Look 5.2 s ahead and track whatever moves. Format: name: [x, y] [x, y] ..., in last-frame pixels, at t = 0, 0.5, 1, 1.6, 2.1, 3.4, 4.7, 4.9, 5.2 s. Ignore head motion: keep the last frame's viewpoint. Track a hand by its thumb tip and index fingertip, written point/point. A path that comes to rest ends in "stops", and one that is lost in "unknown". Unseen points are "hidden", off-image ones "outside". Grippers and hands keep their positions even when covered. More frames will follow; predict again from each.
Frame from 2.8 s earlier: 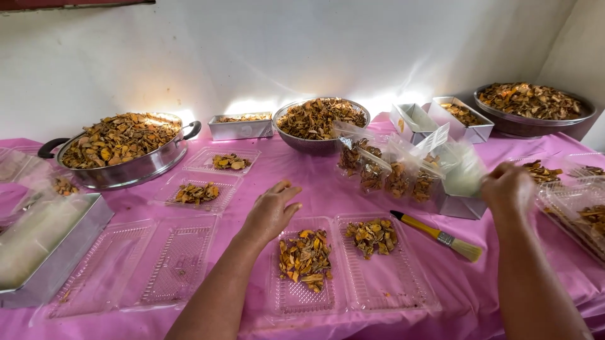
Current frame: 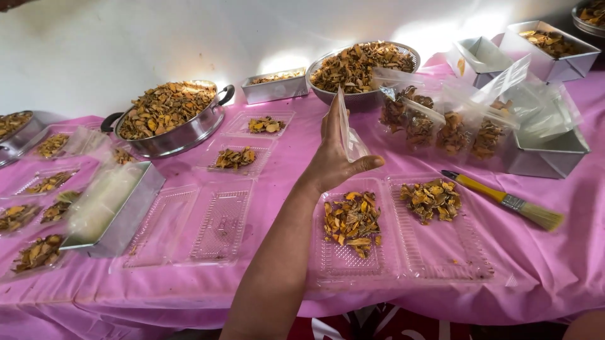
small clear zip bag: [351, 132] [356, 135] [356, 133] [347, 134] [331, 130] [371, 158] [381, 169] [381, 182] [379, 174]
left hand: [386, 161]/[340, 93] [388, 169]/[344, 97] [386, 175]/[346, 97] [366, 178]/[335, 85] [339, 171]/[315, 85] [356, 195]/[368, 120] [360, 211]/[360, 121] [371, 214]/[380, 138] [355, 192]/[362, 148]

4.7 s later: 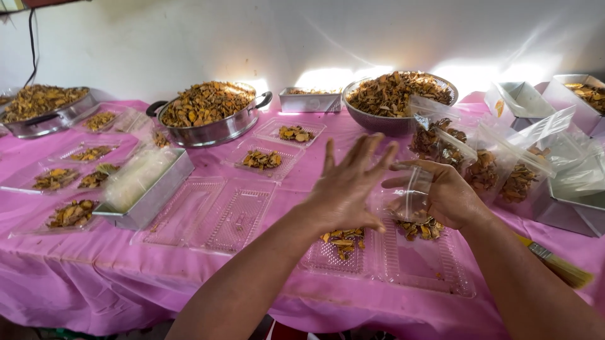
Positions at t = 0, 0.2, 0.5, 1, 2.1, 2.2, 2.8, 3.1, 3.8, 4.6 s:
small clear zip bag: [408, 196] [407, 209] [405, 202] [404, 212] [384, 193] [380, 189] [384, 186] [381, 186] [384, 185] [353, 162]
left hand: [380, 234]/[398, 146] [390, 239]/[414, 166] [377, 214]/[392, 172] [395, 235]/[394, 180] [385, 216]/[380, 162] [383, 215]/[377, 160] [384, 213]/[378, 156] [384, 214]/[378, 156] [393, 215]/[381, 154] [357, 160]/[357, 129]
right hand: [405, 182]/[394, 166] [397, 188]/[388, 177] [390, 193]/[386, 185] [386, 212]/[385, 208] [414, 223]/[400, 210] [406, 220]/[397, 211] [406, 180]/[407, 165] [400, 187]/[399, 174] [445, 159]/[438, 149] [433, 168]/[427, 163]

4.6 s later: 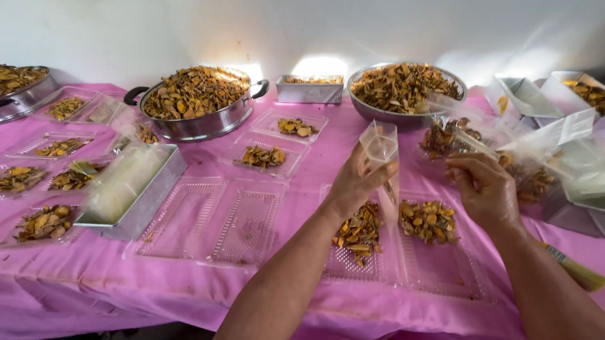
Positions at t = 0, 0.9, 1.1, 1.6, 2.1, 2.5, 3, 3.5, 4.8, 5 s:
small clear zip bag: [383, 165] [381, 174] [390, 170] [410, 193] [424, 188] [428, 196] [430, 197] [405, 192] stops
handful of dried turmeric slices: [427, 221] [427, 221] [427, 221] [427, 221] [427, 221] [427, 221] [427, 221] [427, 221] [453, 204] [454, 191]
left hand: [395, 166]/[384, 128] [362, 161]/[393, 130] [388, 175]/[406, 138] [420, 233]/[424, 151] [426, 239]/[425, 152] [429, 247]/[419, 147] [436, 250]/[422, 144] [414, 227]/[407, 152] [404, 226]/[399, 157] [405, 225]/[401, 156]
right hand: [456, 169]/[449, 163] [449, 170]/[444, 162] [449, 172]/[446, 156] [429, 224]/[417, 197] [432, 208]/[410, 212] [444, 194]/[420, 190] [432, 197]/[417, 204] [453, 192]/[443, 178] [459, 196]/[453, 187] [468, 181]/[464, 171]

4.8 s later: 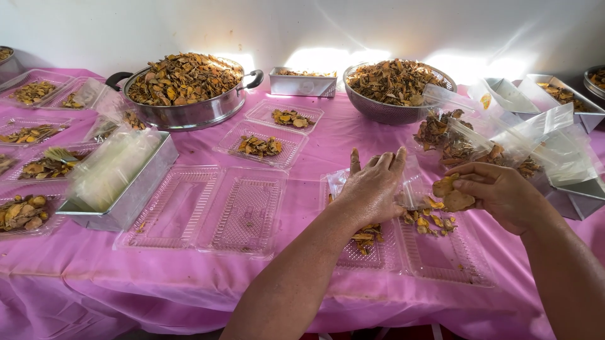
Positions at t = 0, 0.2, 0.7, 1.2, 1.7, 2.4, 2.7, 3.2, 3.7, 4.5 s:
small clear zip bag: [406, 181] [409, 182] [414, 183] [415, 179] [422, 175] [428, 166] [404, 156] [414, 170] stops
handful of dried turmeric slices: [453, 193] [455, 179] [441, 179] [434, 179] [440, 166] hidden hidden hidden hidden hidden
left hand: [406, 215]/[402, 146] [407, 214]/[404, 146] [422, 215]/[412, 146] [420, 210]/[411, 144] [431, 205]/[414, 137] [442, 201]/[414, 127] [426, 170]/[399, 102] [403, 192]/[418, 129] [412, 197]/[410, 133] [418, 202]/[408, 139]
right hand: [457, 185]/[450, 177] [466, 171]/[462, 161] [439, 172]/[436, 162] [434, 174]/[429, 154] [438, 161]/[436, 149] [452, 145]/[453, 135] [422, 211]/[414, 189] [424, 212]/[422, 208] [419, 213]/[417, 205] [424, 161]/[420, 146]

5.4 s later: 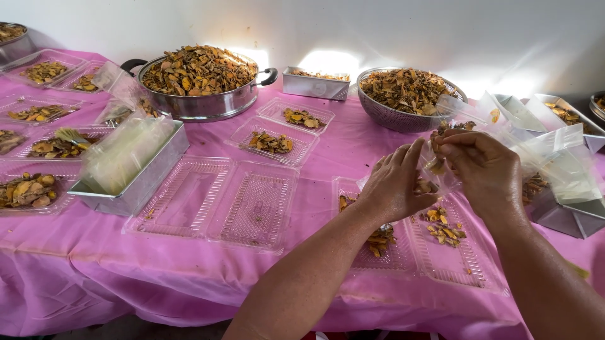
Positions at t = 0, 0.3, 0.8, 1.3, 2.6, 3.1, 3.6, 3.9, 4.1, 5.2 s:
small clear zip bag: [429, 173] [431, 172] [434, 159] [437, 156] [426, 162] [427, 166] [428, 169] [427, 172] [428, 172] [431, 176]
handful of dried turmeric slices: [423, 187] [425, 183] [422, 174] [424, 166] hidden hidden hidden hidden hidden hidden
left hand: [439, 199]/[421, 138] [445, 202]/[423, 135] [451, 189]/[424, 122] [448, 205]/[413, 121] [427, 197]/[412, 121] [425, 198]/[416, 124] [424, 200]/[417, 127] [423, 203]/[419, 130] [422, 206]/[419, 132] [428, 206]/[424, 136]
right hand: [442, 150]/[444, 142] [452, 152]/[446, 141] [456, 156]/[451, 138] [455, 171]/[445, 161] [458, 200]/[449, 168] [423, 225]/[410, 206] [423, 224]/[407, 213] [451, 243]/[429, 210] [441, 230]/[422, 217] [449, 170]/[448, 157]

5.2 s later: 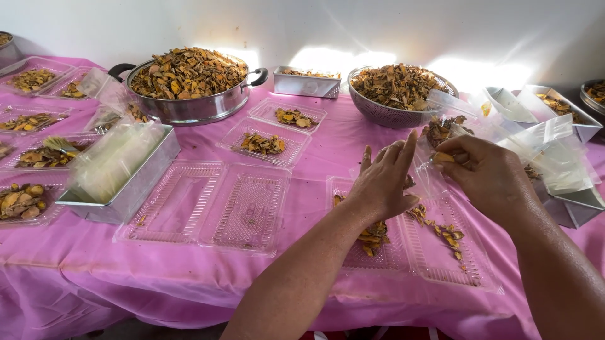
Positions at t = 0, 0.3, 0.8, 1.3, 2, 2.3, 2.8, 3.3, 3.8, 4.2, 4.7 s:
small clear zip bag: [422, 172] [423, 173] [396, 151] [397, 152] [423, 173] [423, 181] [425, 185] [426, 180] [390, 145] [395, 150] [396, 152]
clear plastic clamshell tray: [406, 229] [406, 229] [406, 229] [406, 229] [406, 229] [406, 229] [406, 229] [406, 229] [406, 229] [406, 229] [387, 219]
left hand: [419, 203]/[413, 132] [419, 204]/[413, 134] [416, 150]/[384, 108] [423, 160]/[379, 105] [423, 209]/[416, 136] [421, 214]/[422, 144] [419, 212]/[425, 148] [426, 210]/[423, 140] [412, 150]/[383, 106] [417, 156]/[386, 108] [419, 156]/[386, 108]
right hand: [438, 165]/[437, 153] [441, 167]/[433, 148] [455, 235]/[434, 210] [430, 222]/[408, 202] [454, 187]/[451, 170] [439, 181]/[438, 165] [434, 181]/[442, 167] [445, 166]/[443, 150] [457, 250]/[438, 230] [477, 254]/[472, 265] [464, 243]/[456, 252]

